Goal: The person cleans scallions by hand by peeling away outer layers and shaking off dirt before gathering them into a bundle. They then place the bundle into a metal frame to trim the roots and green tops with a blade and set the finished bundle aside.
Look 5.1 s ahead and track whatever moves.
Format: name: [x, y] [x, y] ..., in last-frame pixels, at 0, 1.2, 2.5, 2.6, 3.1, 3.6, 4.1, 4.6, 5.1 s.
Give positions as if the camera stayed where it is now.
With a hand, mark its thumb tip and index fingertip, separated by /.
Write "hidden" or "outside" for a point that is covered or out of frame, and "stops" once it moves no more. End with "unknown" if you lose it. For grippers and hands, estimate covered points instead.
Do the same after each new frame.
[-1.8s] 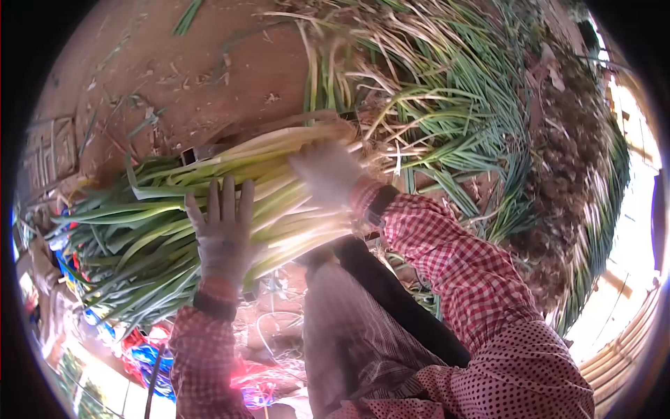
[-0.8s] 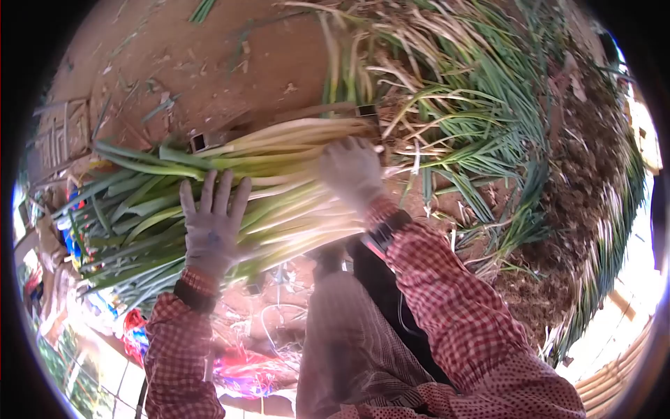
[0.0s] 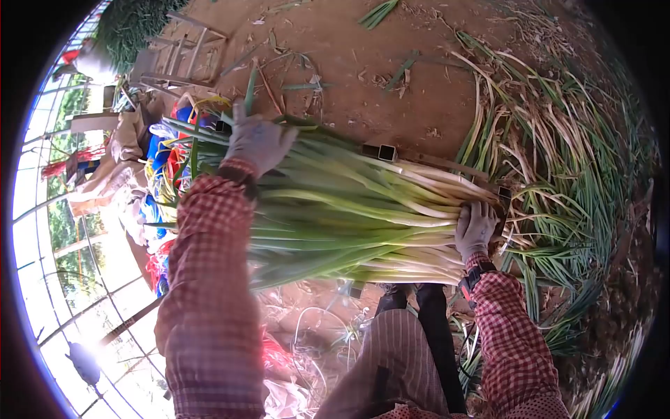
left hand: [291, 130]/[276, 137] [276, 287]/[302, 275] [361, 212]/[358, 185] [357, 208]/[356, 180] [353, 206]/[354, 180] [352, 209]/[351, 182] [359, 332]/[356, 321] [476, 388]/[470, 384] [443, 388]/[444, 381]
right hand: [466, 209]/[469, 204] [463, 206]/[468, 201] [463, 208]/[468, 206] [463, 209]/[468, 206] [438, 286]/[434, 290] [452, 286]/[449, 288] [395, 239]/[407, 201] [387, 239]/[398, 203] [388, 242]/[409, 210]

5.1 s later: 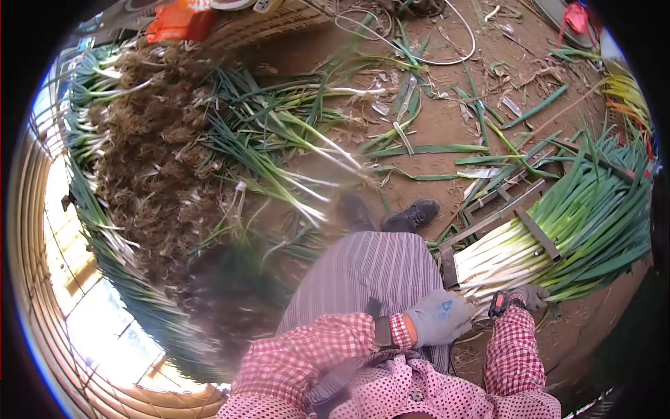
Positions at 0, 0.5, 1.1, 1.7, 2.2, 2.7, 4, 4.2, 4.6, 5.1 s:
pair of thick scallions: [298, 131] [298, 131] [298, 131] [284, 126] [269, 121] [276, 223] hidden hidden hidden hidden
single scallion: hidden hidden [270, 144] [270, 144] [297, 156] hidden [308, 152] [281, 175] [283, 225] [273, 231]
left hand: [466, 324]/[463, 315] [349, 230]/[353, 223] [361, 184]/[366, 186] [325, 185]/[334, 185] [318, 170]/[326, 167] [248, 248]/[247, 216] [311, 209]/[315, 207] [308, 201]/[313, 199] [296, 240]/[299, 232] [279, 248]/[283, 241]
right hand: [549, 294]/[541, 305] [516, 264]/[516, 277] [313, 142]/[323, 136] [295, 147]/[301, 145] [273, 132]/[282, 133] [303, 258]/[304, 253] [311, 171]/[312, 164] [274, 196]/[274, 190] [295, 208]/[303, 201] [294, 195]/[298, 185]

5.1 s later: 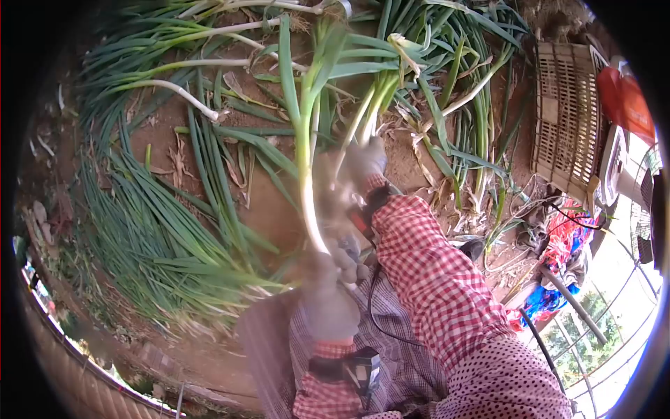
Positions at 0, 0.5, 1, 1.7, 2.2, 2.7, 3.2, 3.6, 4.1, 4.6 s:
single scallion: [305, 162] [263, 165] [233, 187] [263, 167] [416, 139] hidden hidden hidden hidden hidden
small bunch of scallions: [382, 89] [396, 90] [369, 91] [413, 99] [546, 212] [461, 156] [465, 166] [477, 165] [470, 156] [496, 214]
left hand: [318, 253]/[330, 241] [302, 257]/[315, 241] [289, 264]/[297, 248] [344, 264]/[349, 242] [483, 264]/[482, 247] [476, 232]/[468, 230] [486, 243]/[483, 238] [501, 234]/[493, 238] [486, 239]/[484, 237] [510, 304]/[501, 300]
right hand: [350, 143]/[364, 141] [377, 141]/[385, 140] [322, 139]/[329, 141] [406, 194]/[400, 190] [555, 308]/[551, 285] [486, 256]/[481, 241] [505, 244]/[500, 231] [493, 261]/[490, 238] [512, 317]/[506, 324] [502, 352]/[505, 325]

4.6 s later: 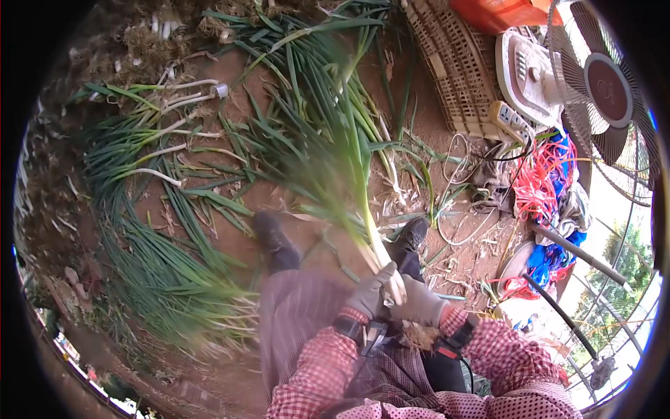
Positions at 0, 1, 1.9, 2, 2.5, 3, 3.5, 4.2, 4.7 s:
small bunch of scallions: [340, 189] [145, 103] stops
handful of long scallions: [366, 110] [366, 110] [366, 110] [366, 110] [366, 110] [366, 110] [352, 103] [362, 123] [358, 126]
left hand: [388, 263]/[396, 263] [71, 195]/[82, 191] [332, 224]/[333, 222] [325, 218]/[327, 217] [303, 217]/[305, 216] [313, 208]/[319, 209] [317, 198]/[324, 197] [319, 213]/[326, 210] [326, 213]/[332, 209]
right hand: [388, 312]/[399, 286] [163, 216]/[148, 158] [332, 144]/[343, 136] [321, 156]/[330, 149] [314, 118]/[319, 122] [345, 178]/[347, 173] [373, 165]/[372, 164] [395, 175]/[400, 176] [394, 197]/[392, 196]

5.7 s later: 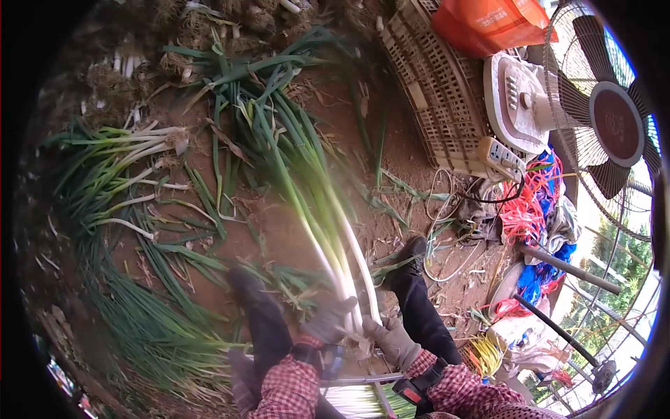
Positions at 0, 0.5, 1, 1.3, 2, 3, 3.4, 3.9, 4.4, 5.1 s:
handful of long scallions: [314, 209] [310, 239] [383, 269] [427, 328] [452, 345] [71, 154] [101, 141] hidden hidden hidden
left hand: [349, 299]/[359, 300] [366, 326]/[368, 324] [399, 345]/[399, 334] [387, 336]/[379, 332] [283, 354]/[302, 332] [182, 294]/[189, 292] [383, 335]/[383, 324] [388, 315]/[392, 311] [385, 314]/[389, 302] [359, 348]/[371, 329]
right hand: [365, 321]/[357, 324] [413, 352]/[425, 308] [446, 346]/[444, 327] [481, 394]/[485, 377] [508, 411]/[512, 389] [75, 216]/[79, 190] [296, 177]/[306, 140] [276, 156]/[272, 131] [341, 106]/[364, 105] [230, 233]/[217, 217]

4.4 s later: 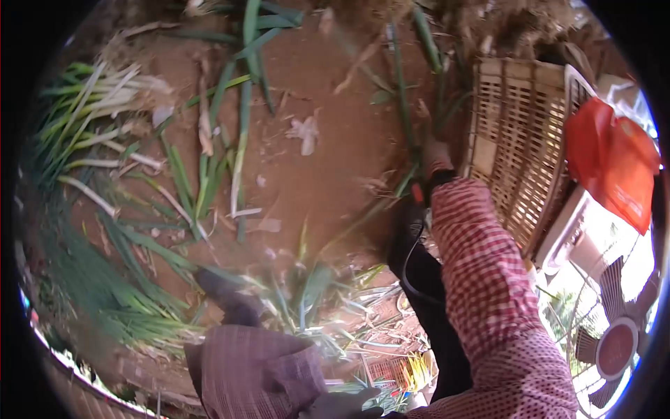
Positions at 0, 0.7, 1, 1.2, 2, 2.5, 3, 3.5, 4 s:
small bunch of scallions: [84, 100] [84, 100] [84, 100] [84, 100] [84, 100] [83, 145] [87, 149] [75, 158] [36, 191]
left hand: [376, 409]/[377, 389] outside/[361, 418] outside outside/[225, 416] [90, 211]/[94, 216] [100, 143]/[109, 139] [88, 175]/[98, 156] [65, 182]/[79, 155] [35, 251]/[51, 212]
right hand: [399, 129]/[424, 136] [209, 249]/[195, 226] [275, 342]/[275, 326] [201, 344]/[210, 333] [66, 88]/[80, 65] [67, 143]/[85, 107] [68, 113]/[75, 97] [55, 156]/[75, 135] unknown

